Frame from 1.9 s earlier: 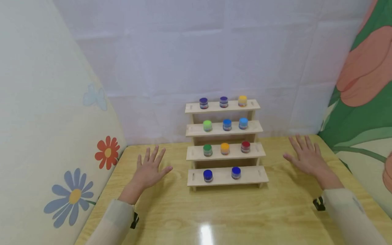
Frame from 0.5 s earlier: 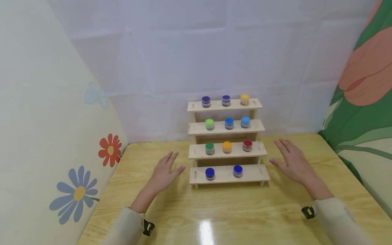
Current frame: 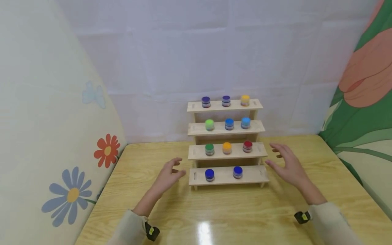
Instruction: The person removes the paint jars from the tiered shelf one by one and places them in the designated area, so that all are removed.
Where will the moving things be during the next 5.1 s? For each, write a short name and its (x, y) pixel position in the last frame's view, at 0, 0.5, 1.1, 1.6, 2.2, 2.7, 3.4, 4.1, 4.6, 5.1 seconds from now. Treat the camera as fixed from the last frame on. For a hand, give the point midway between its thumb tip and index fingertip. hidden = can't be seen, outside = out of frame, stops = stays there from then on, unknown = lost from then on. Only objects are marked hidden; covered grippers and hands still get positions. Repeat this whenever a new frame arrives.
dark blue paint jar: (238, 172) (238, 172) (238, 172) (238, 172) (238, 172) (238, 172) (254, 173) (279, 161) (279, 153) (279, 152)
left hand: (172, 163) (174, 166) (179, 170) stops
right hand: (254, 151) (253, 155) (242, 162) (234, 165) (226, 169) (223, 171) (238, 171) (262, 158) (262, 151) (263, 149)

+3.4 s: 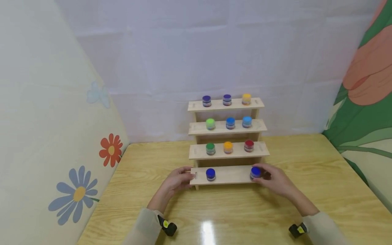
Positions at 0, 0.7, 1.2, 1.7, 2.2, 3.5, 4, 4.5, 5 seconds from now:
dark blue paint jar: (255, 173) (281, 160) (281, 152) stops
right hand: (239, 171) (264, 158) (264, 150) (266, 148) (265, 148) (230, 167) (212, 169) (201, 170) (197, 173)

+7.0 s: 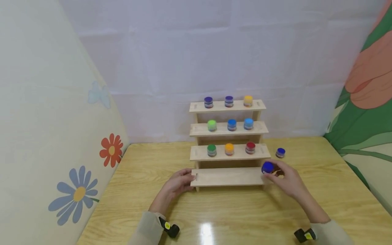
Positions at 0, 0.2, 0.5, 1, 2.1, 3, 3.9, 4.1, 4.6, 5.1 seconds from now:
dark blue paint jar: (268, 168) (275, 166) (282, 164) (291, 160) (293, 154) stops
right hand: (251, 166) (259, 163) (265, 161) (274, 157) (276, 151) (275, 150) (277, 140) (274, 138) (261, 141) (249, 144)

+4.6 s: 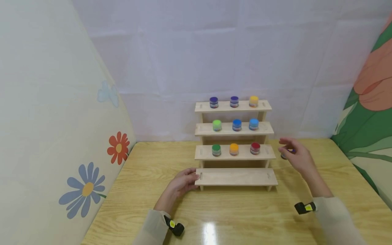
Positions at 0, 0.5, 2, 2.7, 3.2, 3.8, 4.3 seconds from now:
red paint jar: (255, 148) (255, 148) (256, 148) (277, 147) (293, 149) (306, 153) (309, 156)
right hand: (266, 142) (254, 144) (240, 146) (261, 145) (276, 146) (288, 150) (292, 151)

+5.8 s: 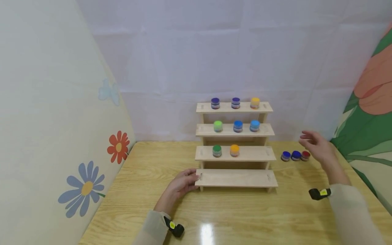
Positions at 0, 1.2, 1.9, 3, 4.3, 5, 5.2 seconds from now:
orange paint jar: (235, 150) (235, 150) (235, 150) (235, 150) (275, 152) (291, 153) (291, 155)
right hand: (286, 134) (242, 143) (229, 146) (221, 148) (259, 149) (275, 150) (275, 151)

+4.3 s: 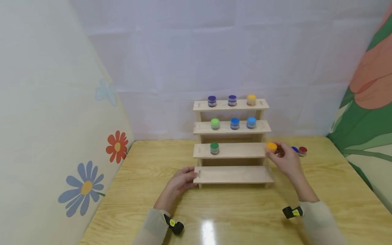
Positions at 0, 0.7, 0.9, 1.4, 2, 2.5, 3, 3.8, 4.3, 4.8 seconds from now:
orange paint jar: (271, 148) (288, 150) (287, 151) (286, 154) (285, 158) (286, 160) stops
right hand: (255, 146) (271, 147) (272, 148) (271, 150) (271, 156) (271, 157) (271, 158) (258, 143) (238, 144) (224, 144)

